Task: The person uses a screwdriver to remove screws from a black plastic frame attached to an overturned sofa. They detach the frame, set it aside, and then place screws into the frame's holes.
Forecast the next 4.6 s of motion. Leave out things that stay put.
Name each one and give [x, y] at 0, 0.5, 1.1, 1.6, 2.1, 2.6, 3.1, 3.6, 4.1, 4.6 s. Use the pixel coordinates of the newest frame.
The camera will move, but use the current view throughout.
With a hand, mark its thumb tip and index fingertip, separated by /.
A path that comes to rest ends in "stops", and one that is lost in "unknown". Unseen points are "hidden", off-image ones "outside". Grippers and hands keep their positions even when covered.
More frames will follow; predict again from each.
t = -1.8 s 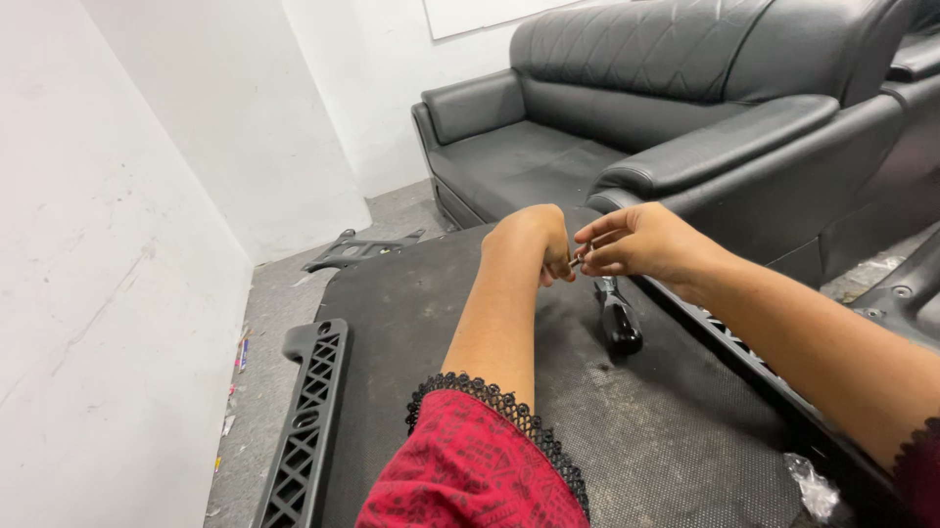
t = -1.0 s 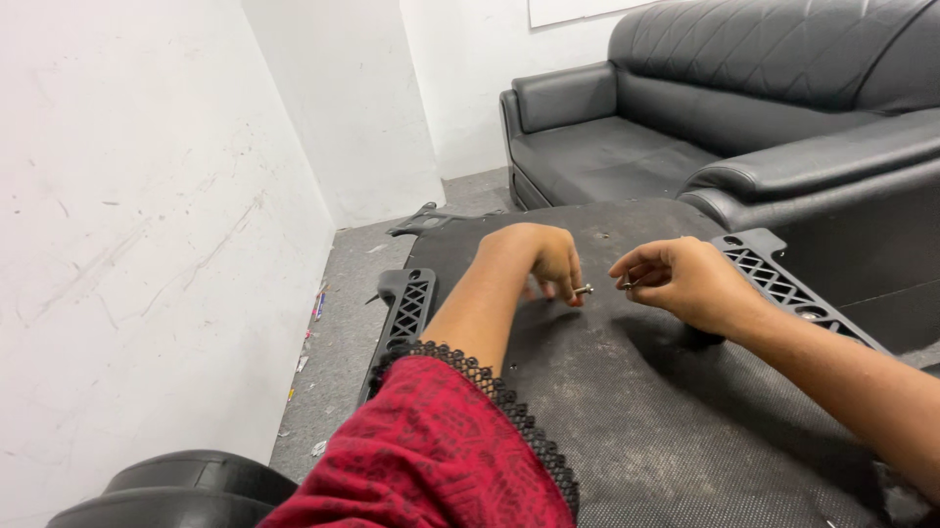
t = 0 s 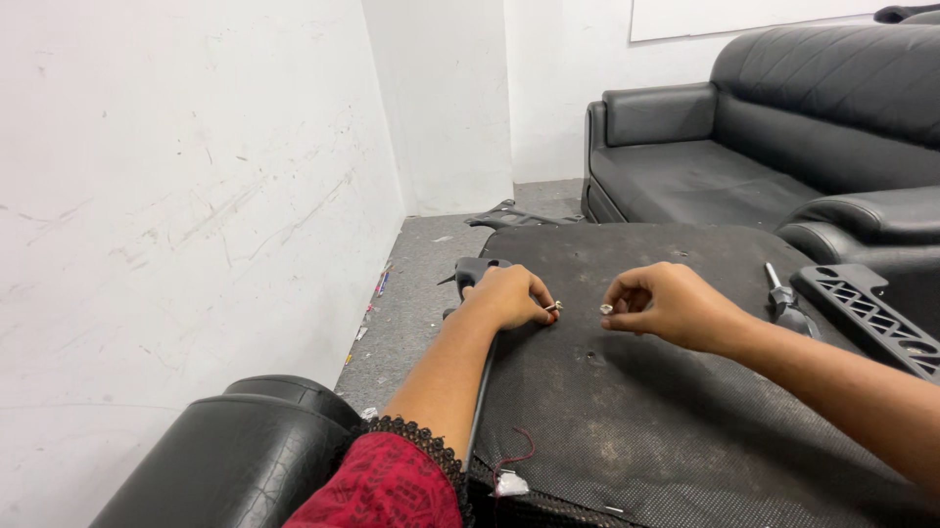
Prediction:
black plastic lattice frame: [482, 352] [482, 352] [473, 365] [472, 371] [477, 355] [472, 358] [478, 365] [469, 369] [472, 349] [471, 361]
silver screw: [554, 307] [557, 309] [570, 303] [543, 318] [467, 399] [473, 406] [480, 415] [480, 390] [488, 351] [478, 384]
left hand: [553, 325]/[551, 310] [557, 327]/[554, 310] [529, 324]/[509, 261] [492, 337]/[457, 321] [490, 343]/[469, 317] [466, 389]/[452, 365] [467, 394]/[460, 355] [516, 491]/[459, 396] [505, 458]/[462, 362] [513, 495]/[438, 389]
right hand: [604, 323]/[612, 312] [572, 308]/[560, 300] [580, 309]/[579, 294] [554, 323]/[548, 305] [481, 400]/[472, 385] [487, 406]/[478, 391] [498, 415]/[490, 403] [496, 388]/[494, 376] [504, 353]/[501, 338] [497, 384]/[489, 371]

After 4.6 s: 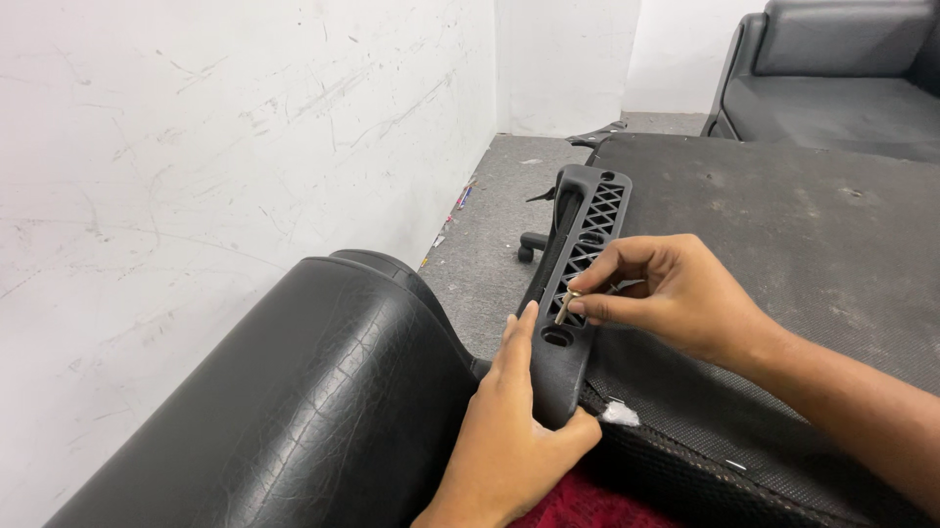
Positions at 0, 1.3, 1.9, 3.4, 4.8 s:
silver screw: [564, 305] [546, 321] stops
left hand: [587, 414]/[521, 303] [579, 385]/[518, 295] [559, 356]/[528, 298] [562, 364]/[528, 296] [563, 364]/[525, 297]
right hand: [585, 307]/[577, 294] [560, 325]/[551, 313] [552, 319]/[541, 305] [553, 324]/[541, 307] [557, 323]/[554, 317]

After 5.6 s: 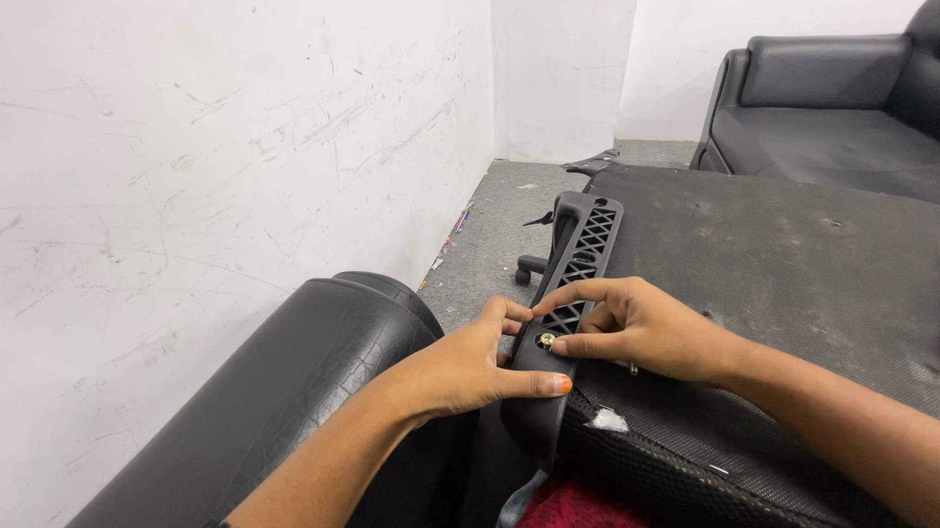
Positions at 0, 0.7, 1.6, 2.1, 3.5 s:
right hand: [560, 347]/[542, 321] [562, 345]/[538, 334] [551, 346]/[550, 333] stops

